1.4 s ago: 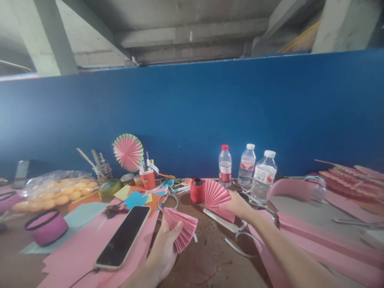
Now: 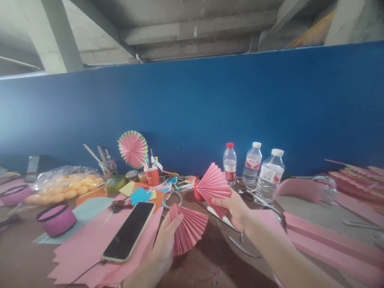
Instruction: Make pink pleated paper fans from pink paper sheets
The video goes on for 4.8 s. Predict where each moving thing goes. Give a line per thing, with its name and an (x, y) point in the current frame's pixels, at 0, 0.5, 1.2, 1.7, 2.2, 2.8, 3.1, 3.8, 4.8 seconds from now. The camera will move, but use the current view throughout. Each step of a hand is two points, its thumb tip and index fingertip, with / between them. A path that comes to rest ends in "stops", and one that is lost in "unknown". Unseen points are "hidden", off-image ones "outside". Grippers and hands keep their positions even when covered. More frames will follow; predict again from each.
pink pleated paper fan section: (189, 227) (189, 232) (191, 236) stops
pink pleated paper fan section: (213, 186) (206, 191) (201, 198) (201, 198) (201, 201) stops
left hand: (182, 214)/(184, 209) (185, 221)/(184, 208) (187, 225)/(187, 210) (188, 227)/(187, 209) (186, 224)/(190, 207) (187, 216)/(188, 204) stops
right hand: (212, 200)/(214, 187) (205, 209)/(209, 189) (201, 216)/(203, 197) (202, 215)/(202, 196) (198, 219)/(201, 201) (197, 219)/(202, 203) (197, 219)/(202, 203) (197, 219)/(202, 202) (195, 222)/(201, 205)

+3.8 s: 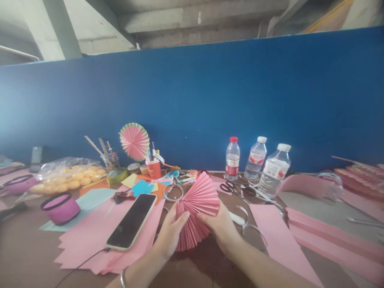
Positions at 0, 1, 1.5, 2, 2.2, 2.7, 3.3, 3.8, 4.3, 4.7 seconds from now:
pink pleated paper fan section: (191, 230) (191, 230) (189, 232) (191, 228) (193, 232) (183, 212) (202, 237) (196, 225) (197, 225) (204, 220)
pink pleated paper fan section: (203, 197) (202, 197) (201, 201) (200, 203) (197, 209) (184, 209) (204, 234) (199, 221) (198, 224) (206, 219)
left hand: (188, 209)/(190, 198) (188, 209)/(190, 198) (188, 208)/(189, 198) (188, 207)/(186, 198) (192, 212)/(191, 202) (192, 211)/(190, 205) (200, 221)/(199, 243) (198, 234)/(199, 213) (191, 229)/(195, 234) (196, 226)/(196, 227)
right hand: (198, 212)/(203, 196) (197, 215)/(202, 199) (195, 219)/(199, 203) (203, 213)/(214, 187) (203, 213)/(199, 193) (190, 240)/(183, 218) (199, 247)/(190, 230) (207, 214)/(206, 217) (205, 227)/(204, 226) (212, 218)/(217, 221)

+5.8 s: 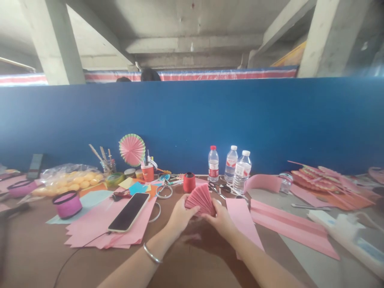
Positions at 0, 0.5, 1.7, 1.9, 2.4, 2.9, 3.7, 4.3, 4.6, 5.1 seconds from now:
pink pleated paper fan section: (197, 200) (185, 186) (183, 189) (183, 188) (184, 189) (179, 182) (170, 177) (171, 178) (172, 178) (185, 185)
pink pleated paper fan section: (204, 198) (207, 186) (208, 187) (209, 186) (209, 187) (206, 180) (196, 176) (196, 176) (197, 176) (211, 184)
left hand: (199, 207)/(197, 199) (181, 194)/(177, 190) (193, 207)/(189, 198) (195, 208)/(190, 198) (197, 210)/(190, 200) (191, 204)/(181, 194) (183, 198)/(175, 191) (183, 198)/(176, 191) (184, 198)/(177, 192) (191, 205)/(183, 193)
right hand: (203, 211)/(206, 203) (216, 197)/(215, 196) (202, 208)/(207, 195) (200, 209)/(208, 197) (199, 210)/(208, 199) (203, 206)/(211, 193) (207, 202)/(214, 195) (207, 203)/(213, 196) (208, 202)/(212, 197) (224, 187)/(222, 184)

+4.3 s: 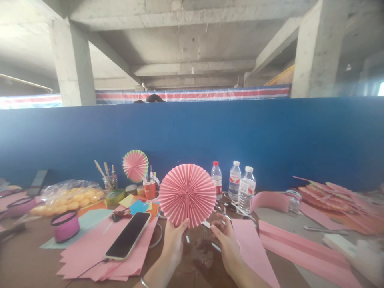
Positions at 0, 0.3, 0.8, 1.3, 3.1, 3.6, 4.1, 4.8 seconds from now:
pink pleated paper fan section: (175, 195) (176, 196) (189, 203) (198, 211) (209, 208) (210, 208) (207, 218) (203, 232)
pink pleated paper fan section: (201, 194) (202, 194) (216, 203) (226, 212) (238, 212) (239, 213) (229, 208) (218, 204)
left hand: (188, 219)/(180, 210) (188, 219)/(181, 211) (196, 227)/(187, 213) (197, 228)/(190, 211) (216, 262)/(223, 241) (209, 267)/(224, 244) (190, 229)/(189, 222) (179, 219)/(179, 213)
right hand: (213, 224)/(219, 216) (214, 224)/(218, 217) (230, 206)/(228, 203) (238, 204)/(235, 205) unknown

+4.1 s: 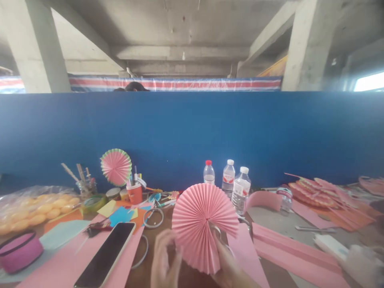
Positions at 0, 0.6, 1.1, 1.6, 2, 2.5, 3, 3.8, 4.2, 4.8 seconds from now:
pink pleated paper fan section: (199, 228) (196, 248) (198, 242) (196, 243) (193, 242) (185, 227) (186, 228) stops
pink pleated paper fan section: (224, 216) (213, 212) (217, 211) (212, 213) (209, 223) (207, 224) (209, 223) stops
left hand: (179, 247)/(178, 239) (167, 235)/(167, 228) (171, 238)/(174, 234) (177, 232)/(175, 235) (178, 234)/(177, 235) (175, 235)/(174, 234) (179, 237)/(178, 235) (179, 243)/(182, 249) (177, 246)/(178, 251) (180, 243)/(180, 249)

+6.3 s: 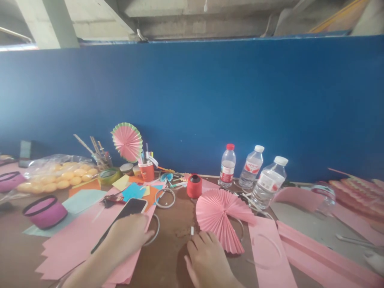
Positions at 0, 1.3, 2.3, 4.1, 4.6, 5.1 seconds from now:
pink pleated paper fan section: (217, 222) (182, 247) (166, 250) (167, 197) (171, 204) (171, 204)
pink pleated paper fan section: (233, 205) (202, 217) (217, 239) (182, 180) stops
flat pink paper strip: (268, 252) (268, 252) (202, 218) (210, 256) (220, 252) (215, 240)
right hand: (188, 258)/(190, 251) (278, 225)/(266, 218) (238, 186)/(239, 184) (221, 242)/(216, 239) (217, 234)/(216, 225) (215, 234)/(217, 225)

